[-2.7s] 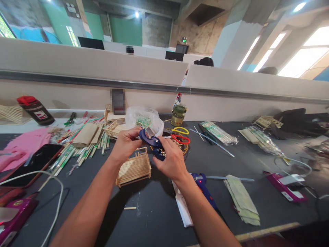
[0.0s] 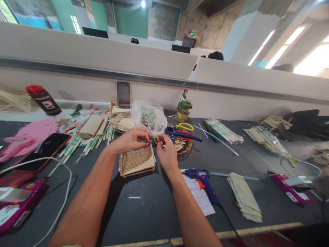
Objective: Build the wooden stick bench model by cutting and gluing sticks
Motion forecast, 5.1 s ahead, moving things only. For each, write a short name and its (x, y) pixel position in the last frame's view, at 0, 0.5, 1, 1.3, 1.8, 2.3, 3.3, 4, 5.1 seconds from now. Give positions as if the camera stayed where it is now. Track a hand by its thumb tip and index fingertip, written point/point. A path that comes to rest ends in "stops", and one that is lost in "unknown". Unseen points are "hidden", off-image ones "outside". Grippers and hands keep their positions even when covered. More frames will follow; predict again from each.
left hand: (149, 145)/(148, 145) (147, 145)/(147, 143) (150, 144)/(157, 136) (150, 144)/(157, 135) (152, 143)/(158, 135) (151, 143)/(157, 135) (150, 144)/(158, 135) (149, 144)/(158, 135) (148, 144)/(158, 133)
right hand: (160, 144)/(157, 137) (155, 147)/(152, 139) (153, 147)/(151, 140) (154, 146)/(150, 144) (155, 146)/(152, 142) (156, 147)/(149, 145) (159, 146)/(151, 143) (159, 147)/(150, 144) (157, 144)/(153, 140)

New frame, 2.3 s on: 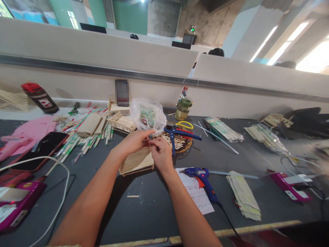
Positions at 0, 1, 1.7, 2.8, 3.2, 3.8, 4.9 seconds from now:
short wooden stick: (151, 139) (151, 139) (151, 139) (151, 139) (149, 140) (148, 140) (182, 181)
left hand: (150, 142)/(156, 134) (149, 142)/(156, 133) (148, 143)/(157, 134) (147, 143)/(156, 131) (148, 145)/(156, 131) (148, 147)/(156, 133) (180, 182)/(180, 182)
right hand: (154, 145)/(147, 143) (158, 145)/(150, 141) (157, 145)/(149, 143) (155, 143)/(152, 139) (151, 144)/(148, 144) (151, 144)/(150, 146) (204, 183)/(206, 181)

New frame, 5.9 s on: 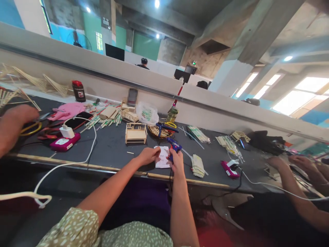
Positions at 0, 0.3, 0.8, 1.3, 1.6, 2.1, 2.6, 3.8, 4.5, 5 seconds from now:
blue hot glue gun: (175, 147) (175, 154) (177, 149) (176, 146) (174, 146) (175, 149) (171, 148) (176, 157) stops
wooden stick bench model: (136, 134) (136, 134) (136, 134) (136, 134) (140, 140) (143, 144) stops
short wooden stick: hidden hidden hidden hidden hidden hidden (134, 160) (157, 148) (160, 149) (158, 151)
short wooden stick: (130, 152) (130, 152) (130, 152) hidden hidden hidden (131, 163) hidden hidden hidden
left hand: (159, 156)/(159, 155) (158, 156)/(159, 156) (150, 144)/(150, 146) (143, 144)/(143, 145) (145, 152)/(146, 154) (145, 141)/(145, 142) (132, 162)/(132, 161) (158, 150)/(157, 151) (162, 153)/(160, 150) (160, 154)/(160, 151)
right hand: (171, 149)/(173, 151) (174, 156)/(176, 157) (174, 151)/(175, 154) (172, 150)/(174, 150) (170, 149)/(173, 148) (169, 149)/(170, 149) (167, 151)/(168, 150) (158, 146)/(156, 146) (162, 150)/(159, 147) (160, 152)/(158, 148)

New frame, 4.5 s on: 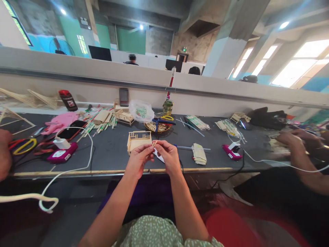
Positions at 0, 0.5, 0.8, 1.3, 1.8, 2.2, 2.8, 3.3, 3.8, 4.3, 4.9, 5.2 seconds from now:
short wooden stick: (154, 145) (152, 147) (153, 146) (149, 139) (148, 144) (150, 146) (151, 144) (150, 141) (151, 142) (150, 145) stops
left hand: (156, 149)/(155, 146) (154, 149)/(154, 146) (154, 146)/(153, 143) (151, 140)/(150, 139) (151, 147)/(147, 139) (151, 147)/(152, 147) (151, 147)/(151, 146) (149, 146)/(150, 145) (149, 147)/(150, 146) (150, 147)/(150, 147) (150, 145)/(149, 146) (150, 144)/(149, 144)
right hand: (156, 145)/(153, 143) (154, 148)/(152, 144) (154, 144)/(154, 143) (152, 141)/(151, 140) (149, 142)/(148, 144) (152, 140)/(151, 141) (151, 143)/(151, 145) stops

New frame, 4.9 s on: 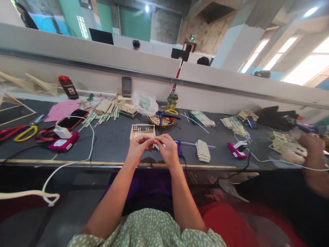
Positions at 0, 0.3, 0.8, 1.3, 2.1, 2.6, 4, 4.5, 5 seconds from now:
short wooden stick: (155, 142) (155, 140) (153, 138) (154, 141) (154, 139) (155, 140) (157, 103) (157, 101) (144, 94)
left hand: (154, 140)/(153, 141) (155, 139)/(153, 139) (155, 140)/(153, 137) (154, 140)/(154, 139) (155, 141)/(154, 139) (154, 143)/(153, 140) (157, 104)/(155, 105) (157, 103)/(157, 102) (146, 96)/(144, 95)
right hand: (155, 140)/(152, 139) (156, 138)/(155, 137) (154, 139)/(153, 139) (155, 141)/(155, 142) (156, 138)/(155, 139) (156, 138)/(155, 141) (157, 101)/(157, 105) (156, 99)/(157, 103) (176, 131)/(177, 133)

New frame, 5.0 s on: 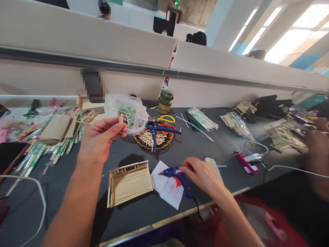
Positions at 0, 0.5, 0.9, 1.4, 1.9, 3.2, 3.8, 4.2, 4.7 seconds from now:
blue-handled cutter: (157, 130) (157, 130) (157, 130) (157, 130) (155, 130) (139, 113) stops
blue hot glue gun: (178, 176) (179, 171) (196, 148) stops
white paper note: (168, 185) (168, 185) (184, 147) (182, 141) stops
short wooden stick: (121, 120) (118, 117) (127, 120) (141, 125) (141, 123) (121, 116) (128, 119) (128, 119) (127, 117)
left hand: (126, 126)/(121, 120) (121, 123)/(116, 117) (130, 127)/(126, 120) (142, 128)/(142, 127) (141, 126)/(142, 126) (122, 118)/(122, 115) (127, 122)/(128, 118) stops
right hand: (181, 166)/(183, 168) (182, 180)/(185, 178) (195, 154)/(199, 155) (164, 131)/(166, 127) (153, 139)/(158, 126) (129, 116)/(132, 111) (129, 114)/(133, 110) (128, 114)/(133, 110) (127, 116)/(131, 110)

